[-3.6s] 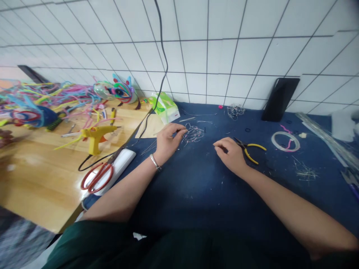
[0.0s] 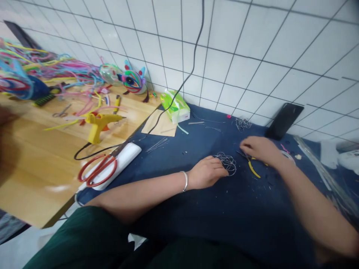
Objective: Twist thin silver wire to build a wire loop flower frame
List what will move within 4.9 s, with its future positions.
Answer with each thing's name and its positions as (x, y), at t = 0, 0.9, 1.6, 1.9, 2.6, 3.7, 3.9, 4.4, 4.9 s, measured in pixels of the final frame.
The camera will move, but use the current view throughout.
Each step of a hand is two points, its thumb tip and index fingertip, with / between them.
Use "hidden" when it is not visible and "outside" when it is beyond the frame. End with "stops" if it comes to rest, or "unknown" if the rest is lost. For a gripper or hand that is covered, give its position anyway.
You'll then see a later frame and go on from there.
left hand: (222, 174)/(227, 176) (217, 174)/(223, 174) (223, 161)/(224, 160) (223, 164)/(225, 161) (222, 166)/(226, 164) (222, 162)/(221, 165) (222, 162)/(221, 165) (226, 167)/(227, 169) (226, 170)/(228, 172)
right hand: (236, 143)/(236, 146) (195, 115)/(195, 116) (233, 172)/(229, 173) (234, 169)/(229, 170) (231, 169)/(228, 169) (233, 174)/(228, 173) (231, 174)/(227, 173) (232, 176)/(227, 172) (231, 177)/(227, 173)

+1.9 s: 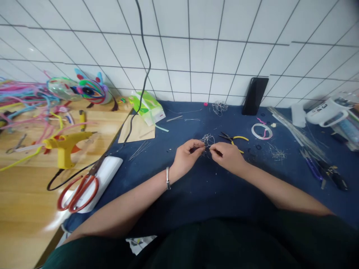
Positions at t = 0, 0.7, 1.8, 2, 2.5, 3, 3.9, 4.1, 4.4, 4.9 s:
left hand: (203, 149)/(204, 146) (203, 151)/(207, 148) (202, 147)/(201, 150) (201, 148)/(201, 151) (206, 151)/(208, 153) (207, 154)/(209, 155) (207, 151)/(209, 151) (208, 153)/(210, 150) stops
right hand: (214, 151)/(211, 153) (213, 152)/(210, 152) (214, 155)/(210, 156) (213, 156)/(210, 156) (214, 157)/(209, 155) (214, 159)/(208, 156) (215, 155)/(215, 156) stops

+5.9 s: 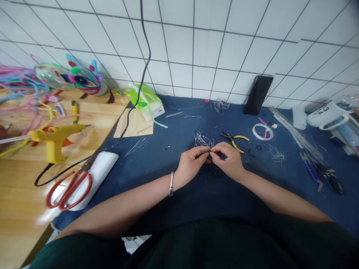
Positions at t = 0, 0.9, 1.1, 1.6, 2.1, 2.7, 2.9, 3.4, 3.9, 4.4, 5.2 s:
silver wire loop flower frame: (204, 142) (203, 141) (204, 140) (207, 143) (204, 142) (210, 148) (211, 146) stops
left hand: (209, 154)/(212, 151) (207, 150)/(203, 149) (207, 150)/(203, 149) (208, 152)/(205, 150) (209, 152)/(206, 150) (206, 147)/(203, 145) (206, 147)/(204, 146) (209, 145)/(208, 145) (213, 152)/(212, 151) (208, 150)/(207, 149) (201, 142)/(199, 141)
right hand: (214, 154)/(212, 154) (211, 155)/(209, 156) (212, 154)/(210, 154) (211, 156)/(212, 158) (214, 154)/(213, 155) (214, 151)/(213, 153) (217, 148)/(218, 150) (225, 146)/(228, 150) (233, 139)/(234, 147) (219, 150)/(219, 150) (221, 148)/(216, 148)

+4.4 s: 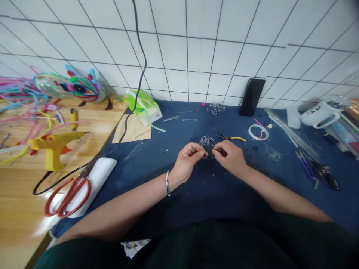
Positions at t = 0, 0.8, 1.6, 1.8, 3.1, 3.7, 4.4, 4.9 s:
silver wire loop flower frame: (208, 146) (208, 146) (206, 148) (207, 149) (203, 147) (200, 145) (200, 144) (206, 166)
left hand: (204, 152)/(203, 151) (196, 144)/(195, 143) (207, 154)/(205, 153) (207, 154)/(205, 154) (208, 154)/(207, 155) (206, 152)/(204, 152) (206, 152)/(204, 151) (207, 154)/(207, 153)
right hand: (215, 152)/(215, 152) (217, 150)/(212, 150) (216, 151)/(213, 153) (215, 151)/(215, 154) (214, 154)/(210, 156) (214, 156)/(204, 150) (213, 154)/(205, 151) (215, 155)/(210, 147)

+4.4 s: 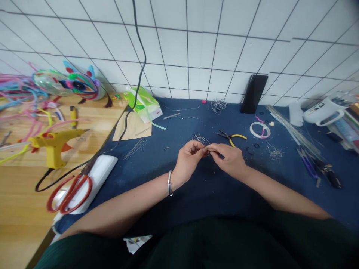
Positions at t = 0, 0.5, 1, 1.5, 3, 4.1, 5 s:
silver wire loop flower frame: (201, 142) (207, 164) (207, 164) (206, 165) (204, 168) (204, 172) (202, 171)
left hand: (207, 149)/(204, 149) (208, 152)/(208, 151) (210, 149)/(206, 147) (207, 152)/(208, 152) (200, 152)/(195, 152) (201, 156)/(194, 154) (200, 155)/(193, 152)
right hand: (214, 151)/(206, 149) (216, 153)/(211, 145) (220, 154)/(217, 144) (217, 153)/(214, 145) (207, 151)/(207, 156) (208, 157)/(207, 157) (206, 155)/(206, 158)

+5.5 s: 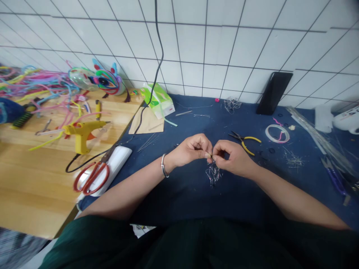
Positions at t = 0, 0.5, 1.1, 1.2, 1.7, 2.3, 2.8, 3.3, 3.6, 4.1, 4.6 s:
silver wire loop flower frame: (213, 173) (214, 168) (213, 171) (213, 170) (211, 160) (212, 159) (210, 156) (213, 153) (214, 155) (213, 154) (211, 151)
left hand: (210, 156)/(203, 151) (210, 153)/(202, 148) (210, 154)/(204, 149) (210, 152)/(203, 147) (208, 144)/(201, 141) (206, 144)/(206, 147) (207, 143)/(205, 145) (205, 142)/(210, 145) (209, 151)/(213, 155) (213, 147)/(212, 148) (212, 144)/(211, 140)
right hand: (217, 158)/(217, 159) (215, 152)/(215, 155) (216, 156)/(216, 157) (217, 155)/(217, 156) (210, 146)/(208, 145) (212, 148)/(211, 146) (212, 148)/(212, 147) (210, 145)/(213, 146) (210, 146)/(212, 147) (213, 148)/(217, 150) (216, 144)/(218, 147)

